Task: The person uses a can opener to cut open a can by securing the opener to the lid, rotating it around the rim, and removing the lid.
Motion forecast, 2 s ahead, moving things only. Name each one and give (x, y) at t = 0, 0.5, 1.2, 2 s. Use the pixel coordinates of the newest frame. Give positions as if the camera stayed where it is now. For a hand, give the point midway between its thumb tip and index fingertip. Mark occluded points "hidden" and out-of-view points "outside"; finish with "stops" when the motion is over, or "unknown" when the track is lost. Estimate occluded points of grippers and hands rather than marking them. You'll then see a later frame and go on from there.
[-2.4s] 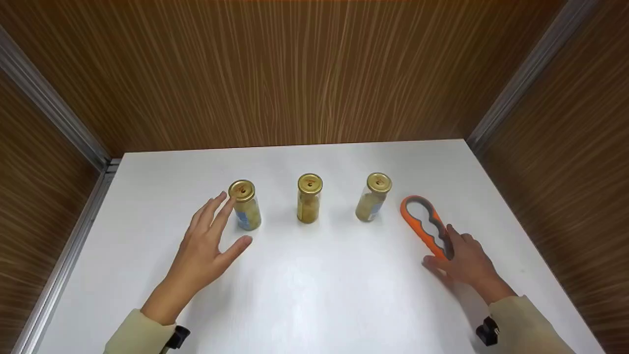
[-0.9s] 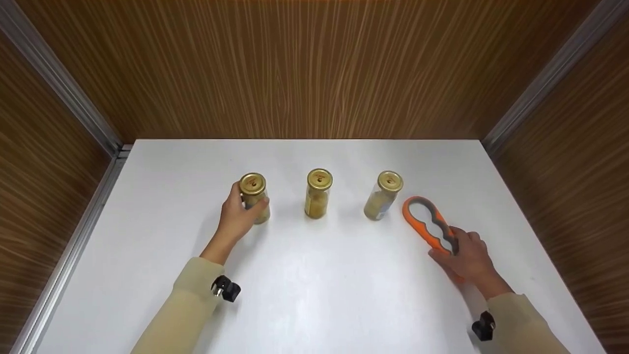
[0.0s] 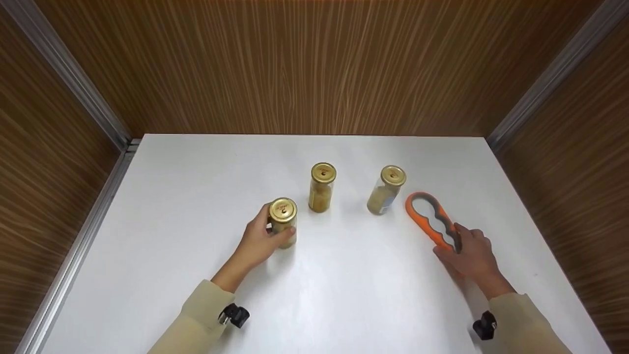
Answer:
small glass jar with yellow contents: (284, 227) (287, 239) (308, 254) (331, 269)
gold metal jar lid: (283, 209) (287, 222) (310, 239) (334, 255)
orange and gray jar opener: (436, 223) (436, 223) (438, 226) (461, 221)
left hand: (294, 212) (298, 225) (321, 243) (347, 258)
right hand: (450, 233) (452, 235) (450, 249) (459, 229)

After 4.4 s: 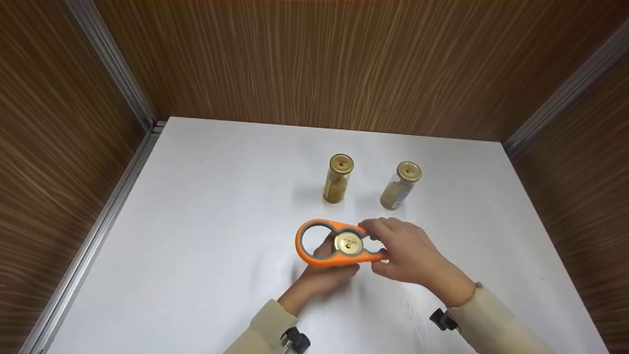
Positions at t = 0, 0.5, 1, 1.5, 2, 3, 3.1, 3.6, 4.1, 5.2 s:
left hand: (361, 244) (361, 245) (361, 246) (362, 245) (345, 228) (361, 241) (361, 246) (362, 255) (359, 259) (362, 249)
right hand: (373, 241) (371, 238) (368, 235) (367, 229) (362, 225) (354, 223) (354, 224) (351, 223) (350, 222) (352, 212)

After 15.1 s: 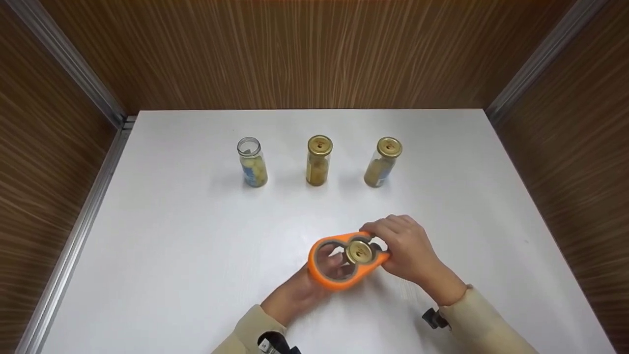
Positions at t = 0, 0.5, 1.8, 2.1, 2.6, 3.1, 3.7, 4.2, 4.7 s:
gold metal jar lid: (359, 253) (358, 254) (327, 248) (293, 227) (261, 204) (255, 211) (254, 205) stops
orange and gray jar opener: (350, 257) (350, 258) (352, 259) (358, 259) (367, 259) (370, 263) (362, 266) stops
left hand: (362, 243) (366, 241) (330, 236) (300, 217) (272, 197) (266, 205) (265, 201) (265, 202) (272, 197)
right hand: (372, 236) (369, 237) (373, 238) (382, 239) (388, 240) (391, 245) (382, 248) stops

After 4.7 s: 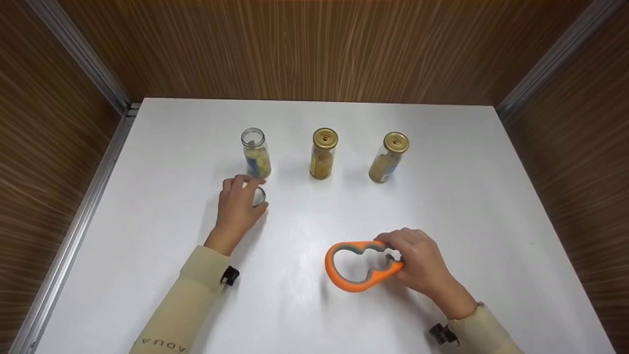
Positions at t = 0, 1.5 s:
small glass jar with gold lid: (322, 154) (330, 173)
left hand: (275, 189) (344, 163)

